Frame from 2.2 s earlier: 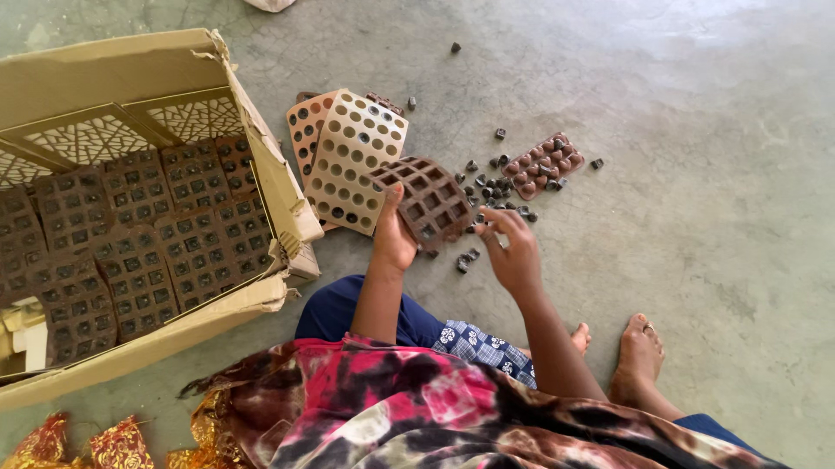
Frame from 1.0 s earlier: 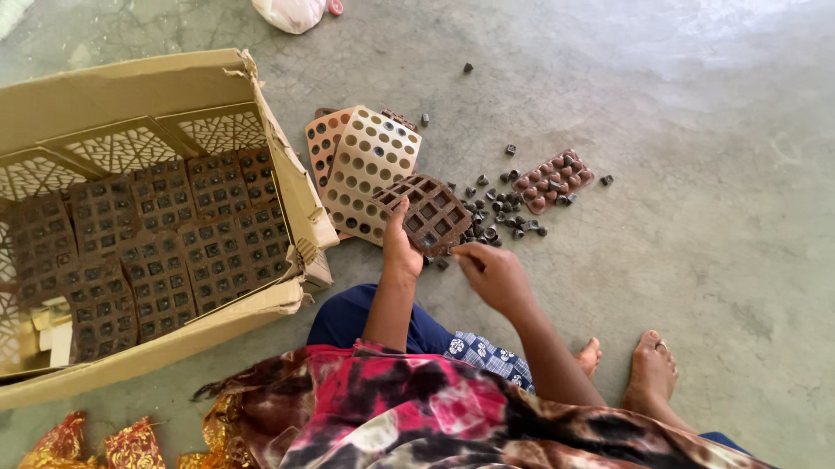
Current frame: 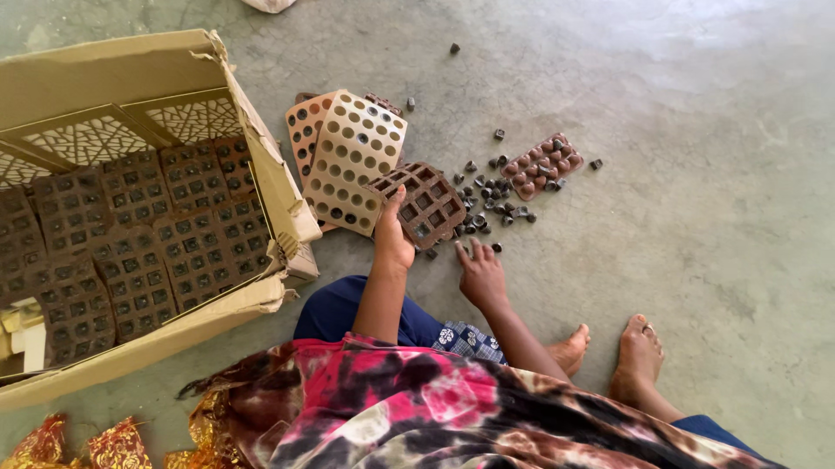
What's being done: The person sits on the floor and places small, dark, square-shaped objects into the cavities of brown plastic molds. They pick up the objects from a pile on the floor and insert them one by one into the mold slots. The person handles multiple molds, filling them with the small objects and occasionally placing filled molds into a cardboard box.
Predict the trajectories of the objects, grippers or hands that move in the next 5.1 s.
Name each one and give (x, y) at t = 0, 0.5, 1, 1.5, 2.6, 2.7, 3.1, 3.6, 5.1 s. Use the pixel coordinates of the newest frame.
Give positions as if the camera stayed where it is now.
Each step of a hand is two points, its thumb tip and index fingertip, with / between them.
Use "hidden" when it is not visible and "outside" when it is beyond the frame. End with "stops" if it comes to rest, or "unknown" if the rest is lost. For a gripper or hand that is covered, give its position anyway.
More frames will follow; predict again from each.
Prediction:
brown square-cavity mold: (424, 205) (429, 207) (432, 207) (435, 205) (440, 193) (441, 195) (440, 193) (431, 192) (358, 184)
small dark square piece: hidden hidden (500, 235) (486, 244) (459, 233) (460, 232) (455, 227) (456, 221) (385, 201)
left hand: (398, 190)/(402, 179) (407, 192)/(411, 182) (411, 192)/(414, 182) (414, 193)/(420, 184) (401, 185)/(436, 179) (401, 185)/(436, 181) (401, 186)/(435, 179) (391, 182)/(421, 171) (321, 187)/(340, 169)
right hand: (470, 270)/(461, 242) (482, 262)/(483, 253) (506, 226)/(500, 217) (484, 248)/(489, 231) (463, 230)/(466, 220) (465, 227)/(468, 221) (451, 231)/(458, 221) (455, 235)/(453, 218) (492, 215)/(501, 200)

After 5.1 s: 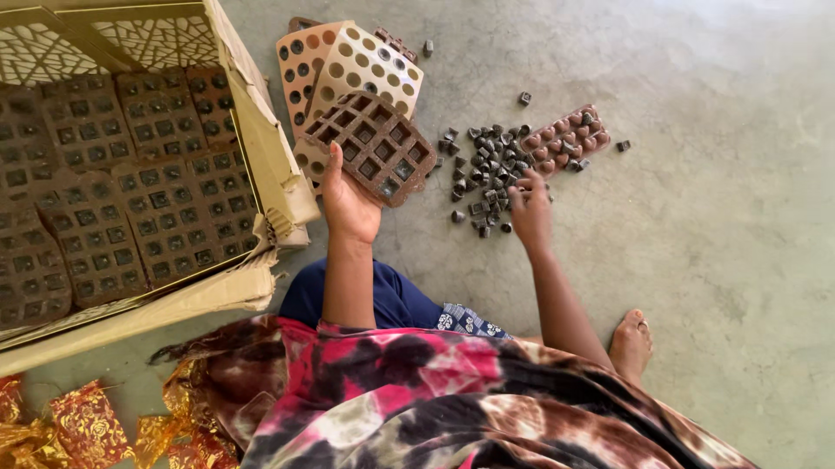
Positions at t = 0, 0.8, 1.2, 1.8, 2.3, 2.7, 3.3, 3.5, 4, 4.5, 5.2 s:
brown square-cavity mold: (374, 146) (430, 167) (444, 166) (444, 167) (423, 159) (424, 161) (432, 166) (430, 166) (442, 165) (442, 167) (442, 172)
small dark square piece: (404, 171) (445, 199) (457, 201) (461, 205) (442, 182) (442, 186) (448, 193) (447, 195) (461, 205) stops
small dark square piece: hidden (483, 207) (496, 199) (481, 195) (458, 168) (459, 174) (467, 183) (465, 184) hidden hidden hidden
small dark square piece: hidden hidden hidden hidden hidden hidden hidden (500, 192) (474, 171) (475, 172) (473, 179)
left hand: (331, 148)/(353, 122) (389, 153)/(418, 137) (404, 155)/(433, 143) (400, 157)/(432, 144) (385, 154)/(401, 133) (387, 154)/(403, 136) (394, 157)/(412, 138) (395, 158)/(412, 139) (407, 161)/(436, 150) stops
right hand: (512, 188)/(524, 172) (486, 203)/(484, 195) (495, 212)/(508, 196) (478, 206)/(482, 197) (520, 193)/(525, 186) (480, 208)/(478, 199) (469, 210)/(470, 198) (492, 197)/(504, 187) (473, 183)/(481, 173) (472, 185)/(481, 173) (472, 185)/(474, 173)

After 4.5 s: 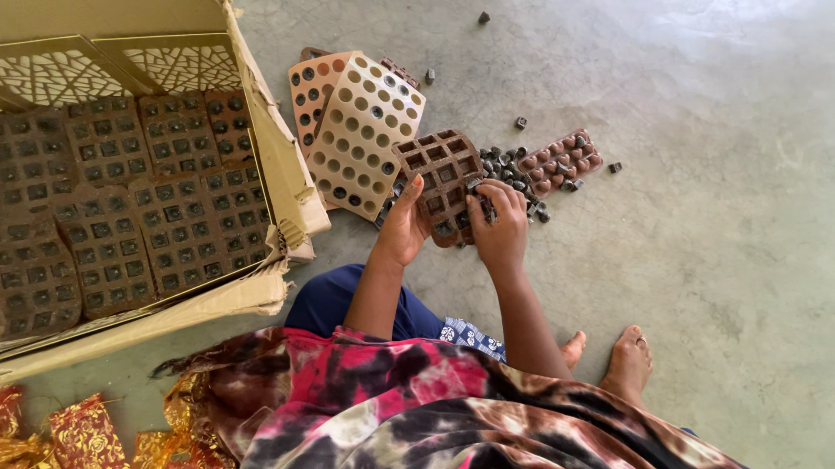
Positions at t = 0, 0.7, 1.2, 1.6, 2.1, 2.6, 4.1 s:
brown square-cavity mold: (444, 182) (444, 186) (400, 177) (417, 179) (435, 184) (439, 185) (453, 193)
small dark square piece: (463, 219) (467, 220) (420, 198) (432, 204) hidden hidden hidden
small dark square piece: hidden hidden (435, 182) (449, 193) hidden hidden hidden
small dark square piece: (475, 186) (472, 193) (418, 165) (437, 173) hidden hidden hidden
small dark square piece: hidden hidden hidden (482, 215) (447, 197) (448, 200) hidden
left hand: (413, 178)/(438, 169) (413, 177)/(440, 170) (382, 174)/(383, 158) (386, 170)/(396, 158) (410, 177)/(430, 170) (413, 179)/(432, 170) (418, 177)/(446, 173)
right hand: (472, 198)/(481, 188) (472, 200)/(473, 188) (494, 209)/(493, 203) (481, 216)/(489, 211) (445, 209)/(451, 202) (445, 209)/(450, 199) (447, 224)/(444, 214)

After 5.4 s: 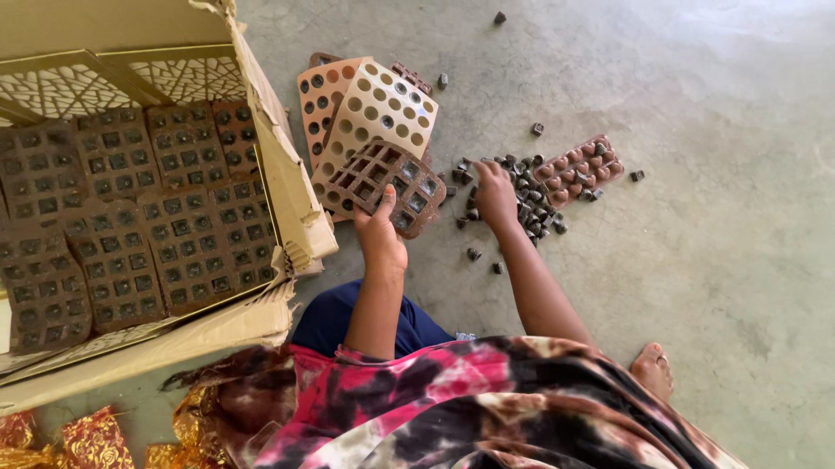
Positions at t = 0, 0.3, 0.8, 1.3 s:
brown square-cavity mold: (389, 185) (394, 184) (401, 192) (432, 200)
small dark square piece: (416, 203) (417, 205) (424, 210) (446, 229)
small dark square piece: (428, 186) (430, 188) (438, 195) (463, 222)
small dark square piece: (410, 171) (412, 171) (419, 180) (457, 200)
small dark square piece: (398, 186) (400, 187) (407, 193) (439, 208)
left hand: (389, 190)/(371, 176) (390, 189)/(374, 176) (398, 193)/(386, 178) (420, 195)/(418, 180)
right hand: (484, 183)/(475, 163) (461, 185)/(452, 180) (492, 181)/(501, 177) (481, 194)/(486, 190)

